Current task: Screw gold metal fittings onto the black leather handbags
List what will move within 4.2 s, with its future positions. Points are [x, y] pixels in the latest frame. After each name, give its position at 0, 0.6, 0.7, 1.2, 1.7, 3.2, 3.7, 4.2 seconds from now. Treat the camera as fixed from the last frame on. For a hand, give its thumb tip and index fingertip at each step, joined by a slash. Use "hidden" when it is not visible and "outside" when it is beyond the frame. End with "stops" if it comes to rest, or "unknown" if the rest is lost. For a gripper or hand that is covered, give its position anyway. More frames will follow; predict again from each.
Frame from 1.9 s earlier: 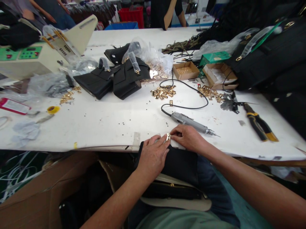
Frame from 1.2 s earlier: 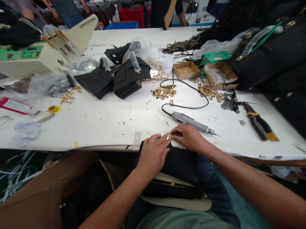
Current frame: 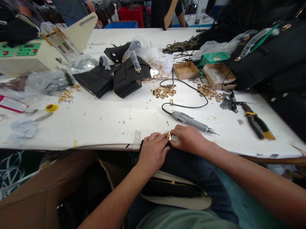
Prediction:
black leather handbag: [172, 172] [173, 171] [172, 171] [174, 168] [175, 167] [175, 159] [174, 167] [175, 167]
gray electric screwdriver: [191, 122] [191, 122] [191, 122] [191, 122] [191, 122] [219, 115] [264, 92] [250, 93]
right hand: [172, 138]/[172, 136] [172, 139]/[170, 136] [172, 139]/[170, 136] [206, 124]/[203, 122] [225, 120]/[221, 121] [218, 115]/[210, 112] [247, 86]/[240, 97] [230, 90]/[230, 97]

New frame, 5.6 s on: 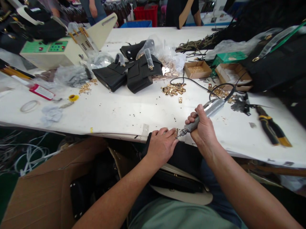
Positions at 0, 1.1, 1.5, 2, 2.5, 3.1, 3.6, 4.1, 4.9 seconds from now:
gray electric screwdriver: [203, 116] [210, 108] [200, 105] [186, 107] [183, 107] [279, 104] [282, 100] [276, 99] [281, 93]
left hand: [177, 140]/[178, 134] [179, 143]/[179, 134] [179, 143]/[178, 134] [179, 143]/[178, 134] [177, 142]/[178, 134] [175, 139]/[175, 138] [175, 139]/[175, 138] [175, 138]/[175, 139] [173, 137]/[174, 137]
right hand: [199, 104]/[199, 112] [206, 97]/[203, 107] [185, 101]/[188, 104] [171, 111]/[173, 115] [166, 112]/[172, 116] [250, 97]/[246, 107] [256, 95]/[252, 105] [250, 94]/[245, 105] [260, 85]/[252, 97]

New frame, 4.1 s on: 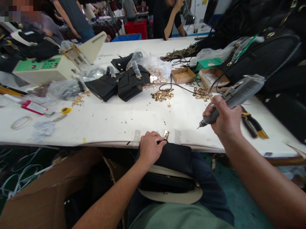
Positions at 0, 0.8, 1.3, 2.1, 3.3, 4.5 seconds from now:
black leather handbag: [168, 169] [168, 164] [168, 164] [165, 159] [169, 168] [168, 168]
gray electric screwdriver: [233, 100] [243, 94] [239, 97] hidden [181, 112] [182, 112]
right hand: [215, 97]/[215, 106] [228, 88]/[225, 98] [224, 93]/[223, 103] unknown

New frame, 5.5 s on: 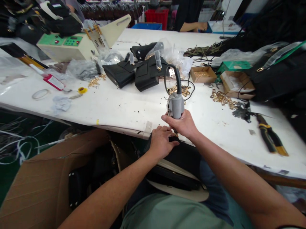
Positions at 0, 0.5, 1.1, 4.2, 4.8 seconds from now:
gray electric screwdriver: [175, 111] [169, 116] [194, 116] [190, 117] [190, 117]
black leather handbag: [150, 74] [150, 74] [150, 74] [150, 74] [146, 69]
left hand: [178, 143]/[176, 136] [177, 141]/[176, 136] [178, 143]/[177, 138] [140, 93]/[133, 87] [153, 72]/[156, 58]
right hand: [162, 117]/[168, 118] [161, 126]/[167, 125] [176, 119]/[181, 125] unknown

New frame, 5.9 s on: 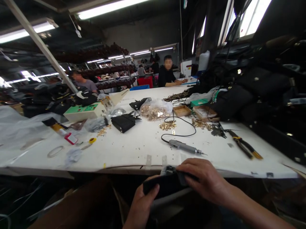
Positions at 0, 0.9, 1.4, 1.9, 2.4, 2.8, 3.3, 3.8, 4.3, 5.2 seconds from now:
black leather handbag: [167, 191] [171, 164] [170, 164] [170, 167] [173, 172] [172, 172] [172, 172] [173, 173] [172, 173] [175, 174]
gold metal fitting: [173, 133] [173, 133] [174, 131] [172, 134] [174, 141] [173, 150] [172, 151] [171, 151] [172, 149] [172, 148]
left hand: [159, 184]/[160, 178] [170, 148]/[172, 148] [168, 148]/[171, 147] [167, 149]/[168, 148] [171, 156]/[172, 155] [172, 157]/[172, 157] [171, 155]/[172, 151] [170, 154]/[172, 151] [170, 152]/[172, 150] [172, 151]/[174, 149]
right hand: [183, 176]/[175, 172] [175, 129]/[175, 131] [174, 133]/[175, 131] [176, 138]/[174, 139] [178, 145]/[176, 146] [177, 151]/[174, 151] stops

